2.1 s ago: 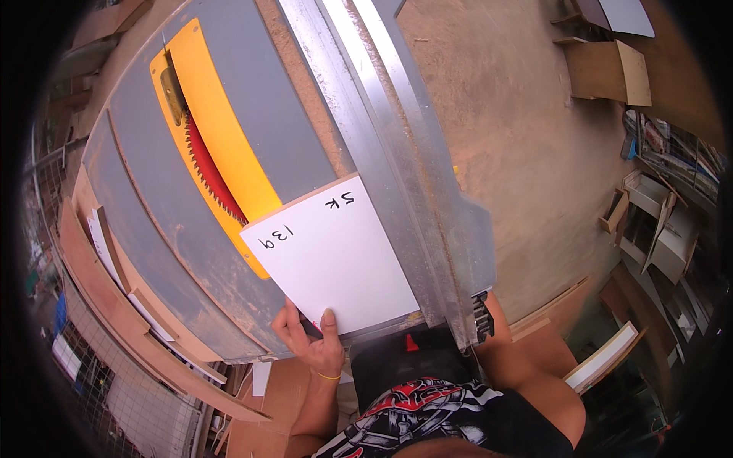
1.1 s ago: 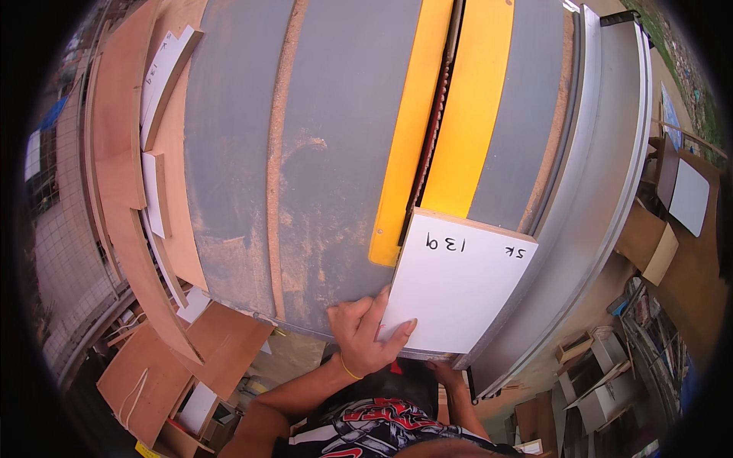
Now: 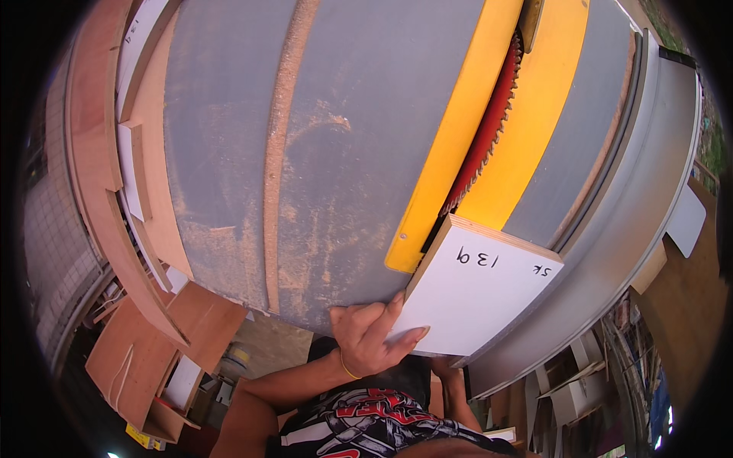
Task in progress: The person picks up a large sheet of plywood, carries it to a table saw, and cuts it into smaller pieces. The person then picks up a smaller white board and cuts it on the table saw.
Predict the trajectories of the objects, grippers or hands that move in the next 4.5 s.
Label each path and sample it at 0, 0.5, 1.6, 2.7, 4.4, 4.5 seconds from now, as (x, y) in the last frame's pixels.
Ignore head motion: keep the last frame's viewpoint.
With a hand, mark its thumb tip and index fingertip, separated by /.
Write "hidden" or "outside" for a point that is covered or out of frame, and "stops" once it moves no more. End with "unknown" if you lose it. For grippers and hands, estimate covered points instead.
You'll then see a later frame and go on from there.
white board marked 139: (472, 286) (472, 285) (470, 285) (457, 280) (464, 283) (458, 271)
aluminium rip fence: (621, 235) (622, 233) (625, 222) (574, 293) stops
left hand: (421, 333)/(396, 299) (422, 332)/(398, 298) (419, 347)/(405, 293) (419, 352)/(380, 284) (407, 315)/(396, 254) (407, 311)/(397, 254)
right hand: (424, 345)/(427, 333) (425, 344)/(427, 332) (425, 348)/(428, 333) (495, 309)/(500, 295) (561, 246)/(569, 217) (542, 220)/(547, 197)

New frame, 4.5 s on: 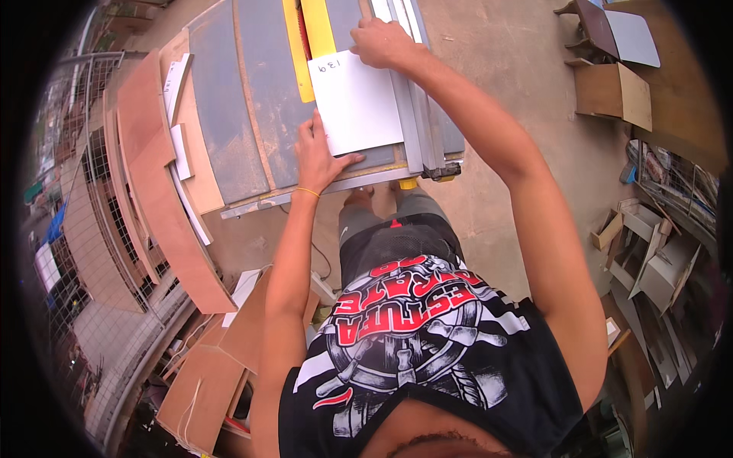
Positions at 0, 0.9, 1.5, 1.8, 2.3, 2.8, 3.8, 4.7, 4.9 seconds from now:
white board marked 139: (357, 103) (238, 152) (201, 150) stops
large plywood sheet: (152, 183) (152, 183) (155, 187) (161, 227) (192, 289) (206, 272) (301, 306) (348, 259) (368, 246)
left hand: (359, 158)/(315, 109) (252, 199)/(218, 190) (189, 258)/(167, 241) (175, 291)/(161, 271) (251, 374)/(227, 360) (268, 358)/(281, 349) (335, 384)/(344, 394) (340, 335)/(345, 338) (356, 318)/(360, 320)
right hand: (359, 45)/(362, 39) (234, 116)/(233, 98) (282, 175)/(286, 165) (228, 210)/(235, 205) (202, 286)/(214, 278) (295, 328)/(290, 311) (291, 151)/(276, 153) (360, 209)/(373, 186) (379, 202)/(387, 170)

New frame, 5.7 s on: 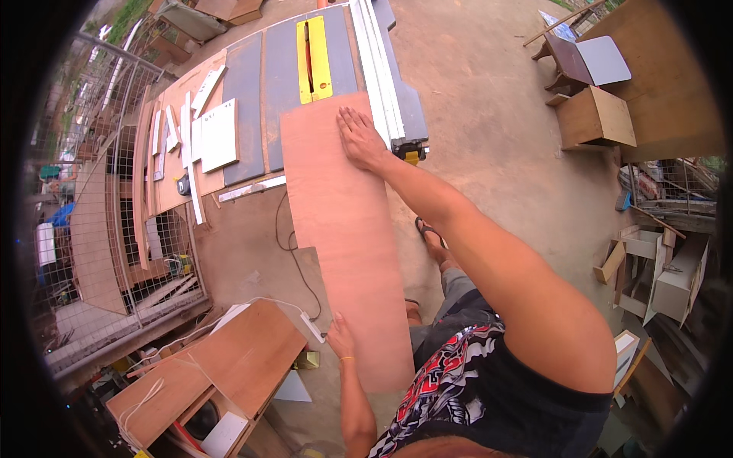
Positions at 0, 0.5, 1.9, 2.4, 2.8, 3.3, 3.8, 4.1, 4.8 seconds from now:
large plywood sheet: (347, 235) (352, 226) (348, 194) (347, 187) (342, 177) (340, 165) (339, 157) stops
left hand: (339, 313)/(341, 319) (341, 303)/(345, 311) (334, 269)/(338, 281) (328, 257)/(334, 269) (324, 245)/(330, 261) (321, 230)/(327, 248) (317, 221)/(324, 240) (317, 216)/(323, 234) (328, 267)/(333, 276)
right hand: (344, 133)/(341, 113) (346, 120)/(346, 101) (341, 89)/(342, 73) (337, 79)/(338, 64) (336, 69)/(336, 56) (334, 58)/(334, 45) (331, 53)/(332, 40) stops

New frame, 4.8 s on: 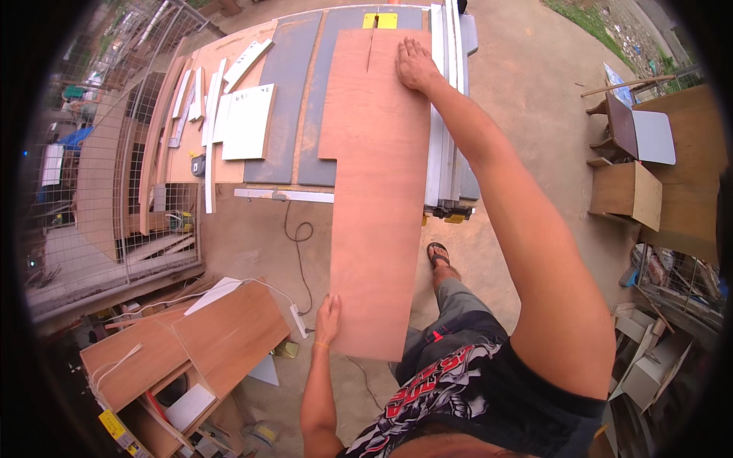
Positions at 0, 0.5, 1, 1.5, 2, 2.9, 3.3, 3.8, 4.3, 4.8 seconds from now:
large plywood sheet: (378, 183) (379, 178) (384, 163) (386, 146) (386, 133) (388, 115) (379, 116) (378, 119) (384, 129) (385, 107)
left hand: (335, 297)/(337, 302) (339, 296)/(339, 303) (341, 282)/(340, 289) (341, 268)/(341, 276) (341, 248)/(341, 257) (341, 213)/(342, 218) (336, 218)/(336, 223) (327, 274)/(333, 269) (338, 281)/(332, 260) (337, 267)/(333, 242)
right hand: (398, 57)/(401, 43) (399, 59)/(404, 44) (403, 48)/(407, 33) (404, 37)/(407, 24) (403, 25)/(406, 12) (403, 8)/outside (400, 10)/outside (402, 44)/(408, 29) (398, 47)/(403, 32) (400, 35)/(404, 21)

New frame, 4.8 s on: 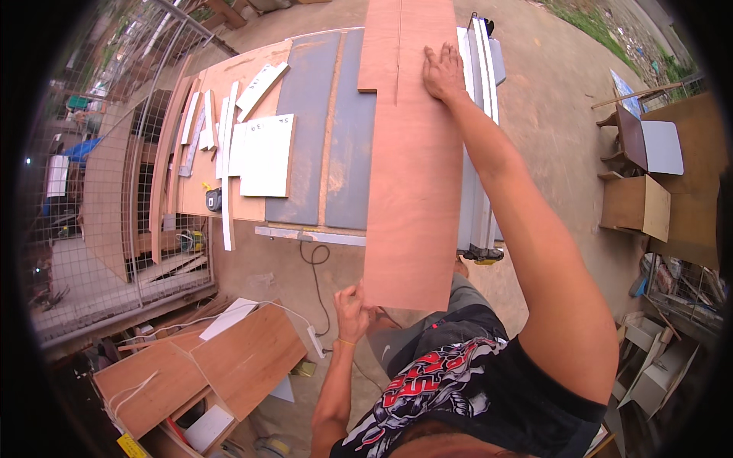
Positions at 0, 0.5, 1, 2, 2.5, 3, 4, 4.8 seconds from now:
large plywood sheet: (416, 143) (417, 127) (418, 111) (412, 112) (412, 111) (415, 99) (418, 83) (425, 57)
left hand: (366, 304)/(363, 281) (366, 284)/(366, 261) (370, 262)/(367, 236) (371, 234)/(374, 210) (373, 236)/(372, 218) (373, 229)/(374, 212) (376, 192)/(376, 180) (377, 157)/(376, 149)
right hand: (427, 60)/(430, 45) (427, 42)/(430, 29) (427, 29)/(429, 17) (410, 210)/(426, 172) (414, 244)/(428, 193) (415, 236)/(431, 186) (419, 200)/(433, 148) (421, 167)/(432, 116)

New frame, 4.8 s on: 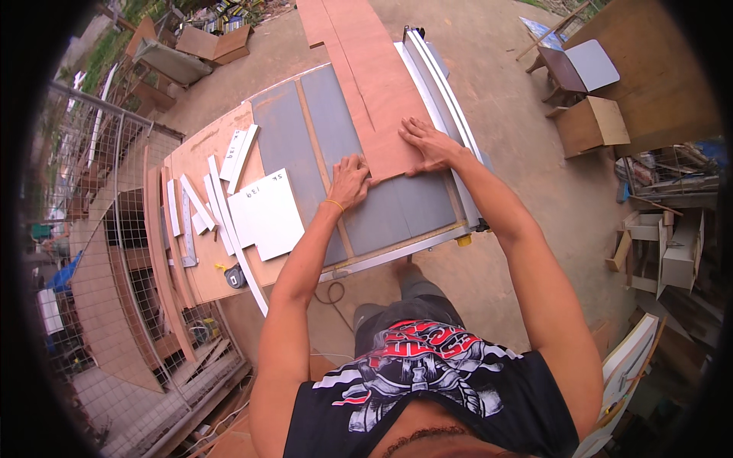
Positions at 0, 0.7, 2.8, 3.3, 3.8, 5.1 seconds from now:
large plywood sheet: (379, 80) (372, 71) hidden (364, 43) (359, 34) (358, 48)
notched plywood offcut strip: hidden hidden (335, 59) (338, 60) (339, 56) (326, 186)
left hand: (370, 181)/(366, 174) (365, 166)/(360, 159) (361, 142)/(353, 127) (361, 135)/(350, 119) (338, 82)/(341, 86) (361, 316)/(361, 312)
right hand: (411, 175)/(403, 129) (406, 158)/(396, 114) unknown

